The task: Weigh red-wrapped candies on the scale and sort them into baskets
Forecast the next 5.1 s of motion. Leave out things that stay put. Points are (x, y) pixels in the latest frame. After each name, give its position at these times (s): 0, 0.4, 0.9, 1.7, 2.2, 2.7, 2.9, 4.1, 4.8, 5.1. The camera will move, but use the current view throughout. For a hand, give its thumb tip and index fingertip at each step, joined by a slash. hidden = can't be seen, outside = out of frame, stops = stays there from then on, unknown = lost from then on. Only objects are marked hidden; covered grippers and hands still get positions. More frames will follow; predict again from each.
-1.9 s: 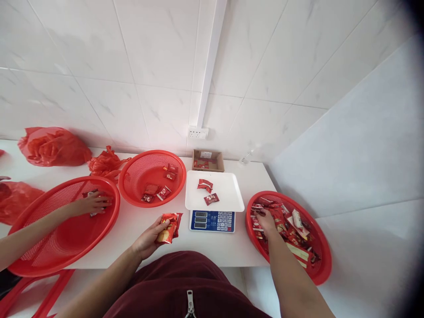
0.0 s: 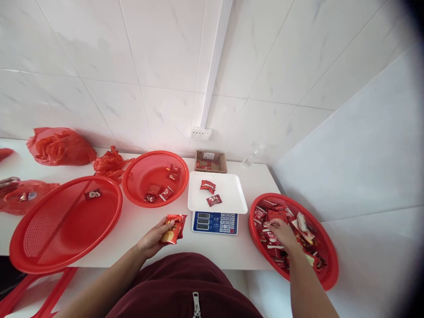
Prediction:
red and white wrapped candy: (269, 226) (243, 206) (203, 199) stops
red and white wrapped candy: hidden (251, 222) (224, 214) (221, 191) stops
right hand: (266, 224)/(269, 224) (244, 208)/(245, 207) (219, 201)/(219, 199) (227, 200)/(224, 197) (217, 207)/(215, 201) (266, 227)/(264, 222) (261, 228)/(260, 221) unknown

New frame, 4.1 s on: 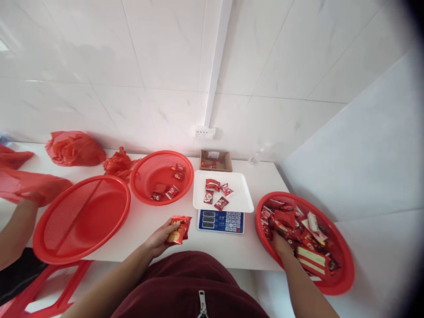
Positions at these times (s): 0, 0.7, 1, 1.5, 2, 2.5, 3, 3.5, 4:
stack of red and gold snack packets: (179, 230) (176, 228) (175, 226) (173, 226) (174, 225) (173, 226) (173, 226) (176, 225) (189, 227)
small red wrapped candy: hidden hidden hidden (286, 231) (285, 233) (224, 192) (216, 194) stops
left hand: (181, 221)/(182, 220) (177, 220)/(179, 219) (177, 219)/(178, 218) (176, 218)/(177, 217) (176, 218)/(178, 216) (174, 218)/(176, 216) (174, 218)/(177, 216) (178, 217)/(179, 215) (190, 222)/(189, 206)

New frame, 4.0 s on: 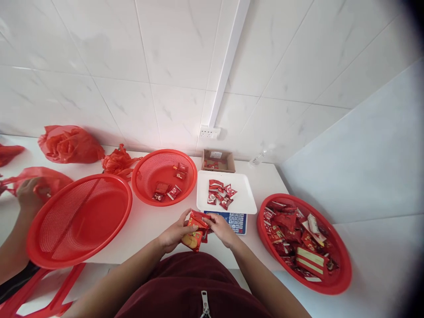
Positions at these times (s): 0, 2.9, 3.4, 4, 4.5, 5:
stack of red and gold snack packets: (196, 231) (183, 227) (183, 227) (183, 227) (178, 229) (177, 228)
orange-red wrapped candy: hidden hidden hidden (245, 203) (222, 197) (228, 196)
left hand: (198, 226)/(195, 208) (182, 220)/(184, 221) (183, 220)/(185, 220) (182, 220)/(185, 221) (178, 221)/(180, 222) (178, 220)/(180, 221)

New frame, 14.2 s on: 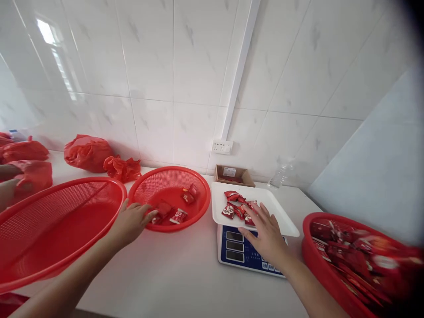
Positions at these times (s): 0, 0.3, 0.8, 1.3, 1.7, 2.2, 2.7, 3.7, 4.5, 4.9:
small red plastic basket: (170, 199) (149, 250) (136, 264) (174, 183) stops
red and white wrapped candy: (229, 211) (229, 211) (229, 211) (229, 211) (229, 211) (229, 211) (229, 211) (229, 211) (237, 183) (170, 194)
left hand: (155, 213)/(153, 212) (118, 213)/(111, 195) (132, 205)/(144, 190) (138, 187)/(149, 188) (179, 203)/(184, 190) (186, 206)/(184, 202) (175, 214)/(177, 212) (178, 220)/(182, 213) (175, 219)/(180, 213) (173, 215)/(178, 211)
right hand: (241, 225)/(242, 206) (242, 216)/(245, 201) (255, 232)/(251, 216) (275, 308)/(264, 298) (328, 259)/(315, 249) (242, 219)/(246, 201) (232, 197)/(228, 194) (232, 213)/(235, 196) (234, 180)/(234, 183) unknown

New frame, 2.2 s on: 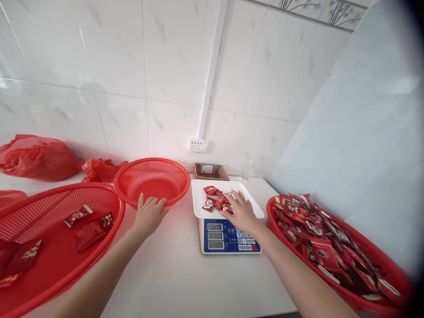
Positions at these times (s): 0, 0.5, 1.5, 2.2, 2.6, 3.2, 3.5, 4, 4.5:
red and white wrapped candy: (208, 205) (208, 205) (208, 205) (214, 178) (149, 196) stops
left hand: (168, 206)/(165, 202) (157, 215)/(158, 214) (160, 221)/(164, 213) (157, 220)/(162, 213) (154, 217)/(159, 212) (147, 213)/(150, 205) (150, 213)/(151, 201) (167, 220)/(169, 210) (185, 224)/(189, 217)
right hand: (221, 210)/(223, 194) (211, 191)/(207, 190) (212, 207)/(213, 190) (211, 176)/(212, 179) unknown

